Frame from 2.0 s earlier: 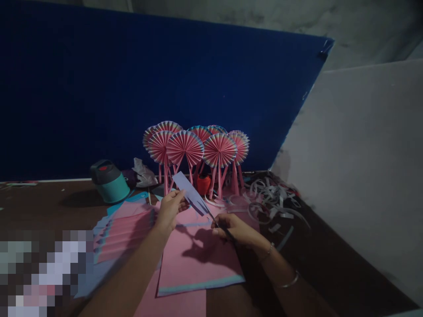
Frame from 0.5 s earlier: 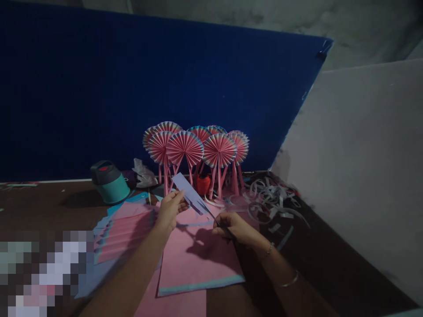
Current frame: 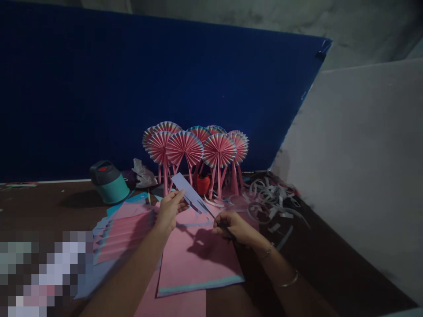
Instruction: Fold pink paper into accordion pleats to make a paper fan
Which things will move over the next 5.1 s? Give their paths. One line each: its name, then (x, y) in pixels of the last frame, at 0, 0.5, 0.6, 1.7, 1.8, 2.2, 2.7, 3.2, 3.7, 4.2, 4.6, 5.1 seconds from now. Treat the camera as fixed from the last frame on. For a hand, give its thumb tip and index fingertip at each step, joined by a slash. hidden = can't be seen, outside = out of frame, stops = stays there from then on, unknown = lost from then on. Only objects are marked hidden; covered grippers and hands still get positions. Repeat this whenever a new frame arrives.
lavender paper piece: (189, 194) (189, 194) (189, 194) (194, 196) (195, 197) (198, 198) stops
left hand: (187, 190)/(184, 195) (188, 190)/(184, 195) (188, 190)/(184, 195) (193, 193)/(188, 198) (195, 195)/(190, 199) (199, 200)/(193, 198) (201, 203)/(196, 199) stops
right hand: (211, 234)/(217, 231) (210, 233)/(218, 230) (211, 234)/(218, 230) (209, 234)/(214, 230) (209, 232)/(215, 230) (209, 229)/(212, 220) (209, 228)/(212, 207) stops

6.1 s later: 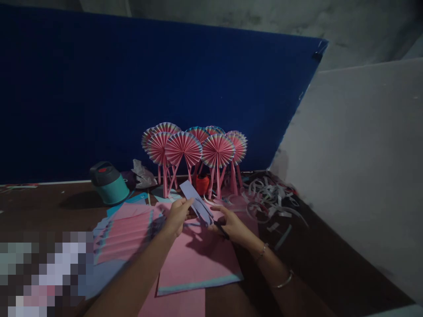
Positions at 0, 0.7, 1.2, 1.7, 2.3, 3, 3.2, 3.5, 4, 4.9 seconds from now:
lavender paper piece: (196, 202) (202, 203) (201, 203) (201, 204) (200, 206) (202, 207) (202, 207) (203, 209) (204, 210) (189, 202)
left hand: (198, 198)/(197, 203) (205, 204)/(204, 210) (205, 204)/(203, 209) (205, 204)/(203, 210) (199, 199)/(197, 205) (203, 203)/(201, 208) (203, 203)/(200, 208) (204, 205)/(203, 207) (206, 205)/(205, 208) (186, 193)/(182, 200)

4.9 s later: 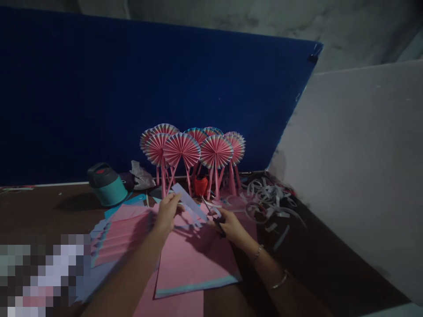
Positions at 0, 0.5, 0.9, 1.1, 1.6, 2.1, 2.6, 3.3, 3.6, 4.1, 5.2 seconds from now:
lavender paper piece: (188, 203) (175, 203) (165, 203) stops
black-handled scissors: (213, 217) (215, 217) (216, 223) (220, 215) (235, 215) hidden hidden (233, 209) stops
pink sheet with blue borders: (197, 259) (197, 259) (197, 259) (197, 259) (197, 259) (198, 260) (185, 265) stops
thin lavender paper strip: (213, 210) (210, 219) (208, 224) (201, 202) (194, 201) (204, 213) (212, 222) (207, 227) stops
right hand: (205, 223)/(208, 216) (210, 226)/(207, 216) (208, 228)/(210, 220) (218, 222)/(218, 215) (239, 217)/(236, 213) (211, 210)/(217, 218) (215, 218)/(222, 227) (211, 221)/(221, 228) stops

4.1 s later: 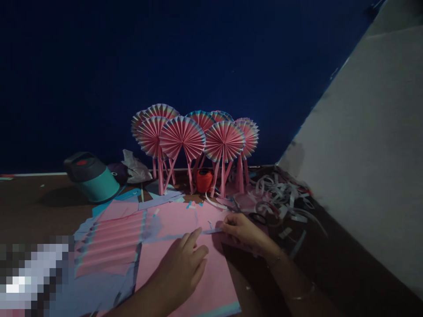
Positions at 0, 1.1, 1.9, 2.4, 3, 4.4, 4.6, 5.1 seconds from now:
pink sheet with blue borders: (186, 276) (185, 275) (185, 276) (185, 275) (185, 276) (183, 270) stops
thin lavender paper strip: (211, 232) (210, 231) (212, 231) (212, 231) (212, 232) (205, 227) stops
left hand: (202, 258)/(206, 261) (201, 258)/(204, 260) (202, 259)/(206, 260) (201, 263)/(207, 256) (200, 265)/(208, 254) (189, 231)/(193, 233) stops
right hand: (215, 224)/(226, 232) (215, 223)/(225, 231) (217, 223)/(225, 232) (220, 227)/(226, 233) (223, 228)/(226, 234) (220, 226)/(217, 231) (220, 226)/(218, 232) (232, 204)/(230, 211)

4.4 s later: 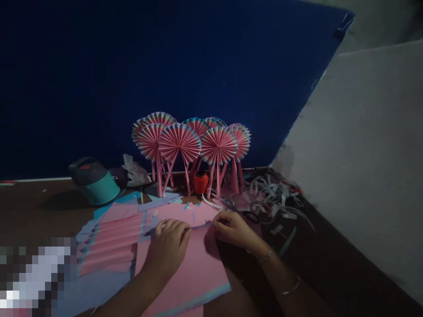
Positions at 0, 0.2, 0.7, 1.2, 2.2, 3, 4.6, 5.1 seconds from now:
pink sheet with blue borders: (181, 268) (181, 268) (181, 265) (187, 266) (197, 255) (189, 257) stops
left hand: (187, 230)/(190, 232) (187, 231)/(190, 234) (186, 230)/(189, 234) (187, 233)/(189, 229) (199, 271)/(202, 269) (149, 192)/(150, 189) (139, 185)/(141, 182) (143, 184)/(144, 174)
right hand: (216, 224)/(213, 229) (216, 224)/(214, 229) (226, 203)/(226, 210) (214, 224)/(211, 221) (222, 222)/(220, 218) (221, 219)/(218, 219) (162, 181)/(167, 183) (163, 180)/(167, 182)

